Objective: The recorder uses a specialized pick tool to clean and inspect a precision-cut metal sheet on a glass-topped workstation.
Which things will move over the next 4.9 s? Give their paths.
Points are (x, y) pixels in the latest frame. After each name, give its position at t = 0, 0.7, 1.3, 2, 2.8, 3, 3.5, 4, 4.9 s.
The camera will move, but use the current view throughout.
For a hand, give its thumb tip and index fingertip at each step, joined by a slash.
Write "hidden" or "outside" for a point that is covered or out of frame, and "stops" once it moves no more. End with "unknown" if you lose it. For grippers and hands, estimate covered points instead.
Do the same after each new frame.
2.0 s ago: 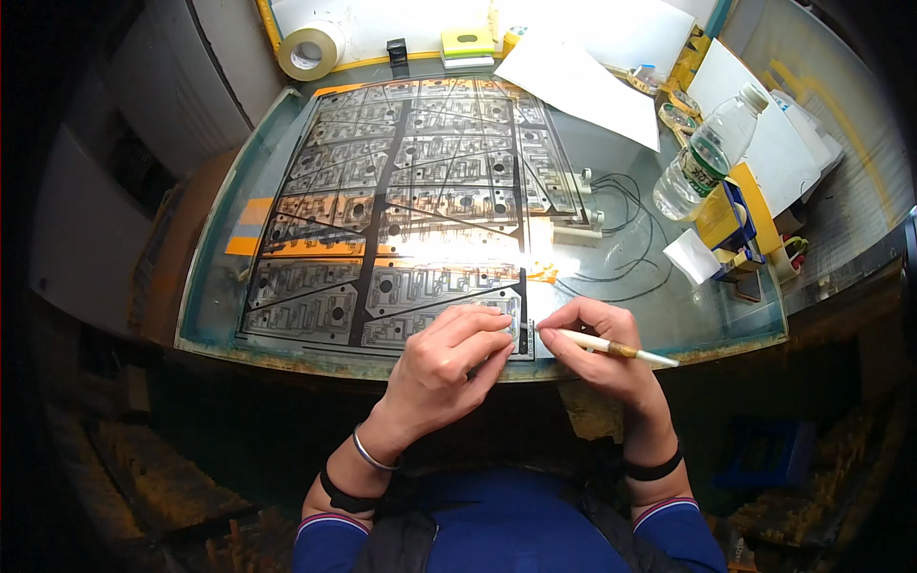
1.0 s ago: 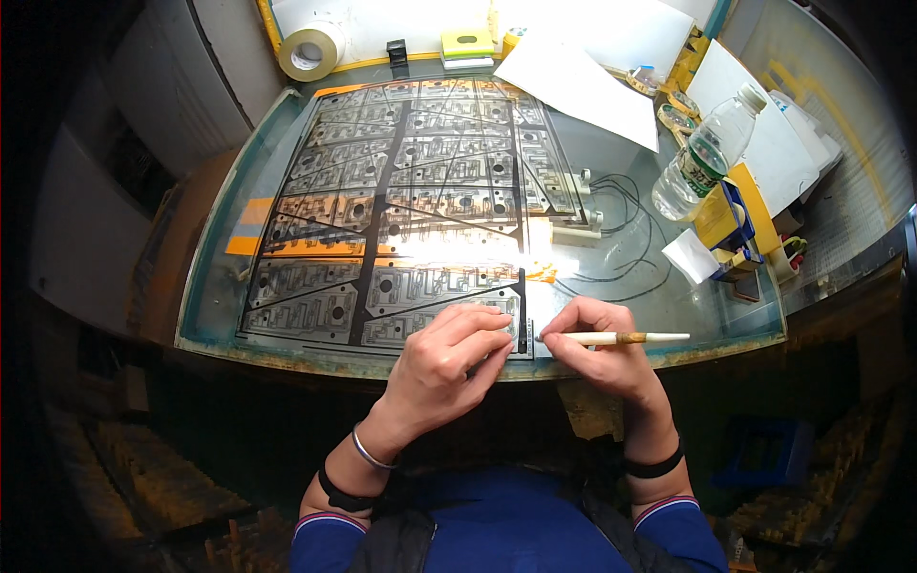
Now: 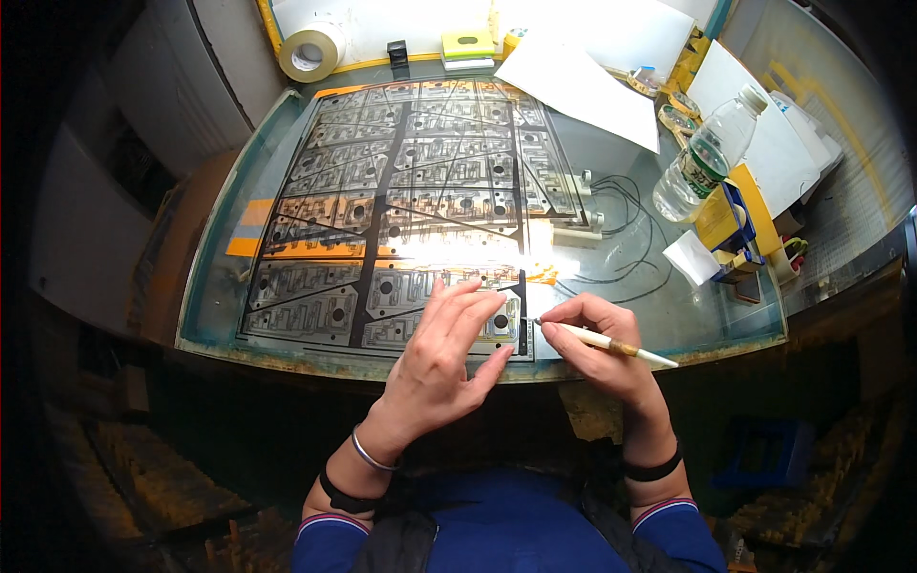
white pen-shaped pick tool: (603, 341) (602, 349) (601, 341) (598, 333) (601, 333) (616, 325) (617, 329) (616, 336) (611, 341)
left hand: (501, 348)/(503, 298) (502, 353)/(505, 304) (502, 353)/(507, 305) (503, 353)/(506, 316) (503, 353)/(504, 326) (515, 354)/(507, 295) (502, 368)/(497, 368) (500, 341)/(498, 318) unknown
right hand: (543, 331)/(545, 328) (537, 346)/(537, 336) (535, 337)/(538, 332) (540, 320)/(540, 311) (539, 328)/(543, 326) (555, 311)/(550, 308) (569, 300)/(549, 295) (567, 309)/(546, 322) (543, 337)/(551, 339)

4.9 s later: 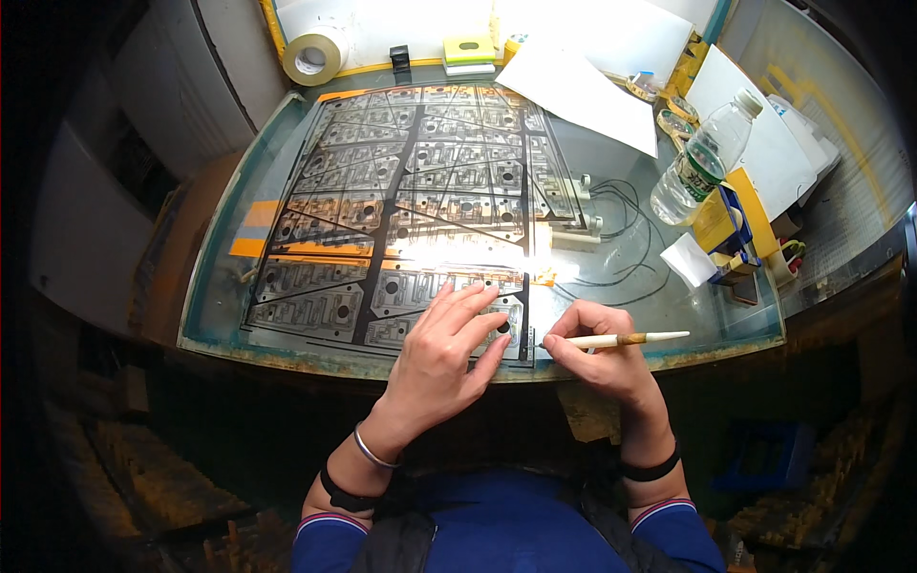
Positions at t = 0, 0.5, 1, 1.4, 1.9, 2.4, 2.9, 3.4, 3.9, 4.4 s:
right hand: (544, 337)/(552, 339) (543, 336)/(552, 339) (545, 334)/(552, 337) (544, 347)/(554, 350) stops

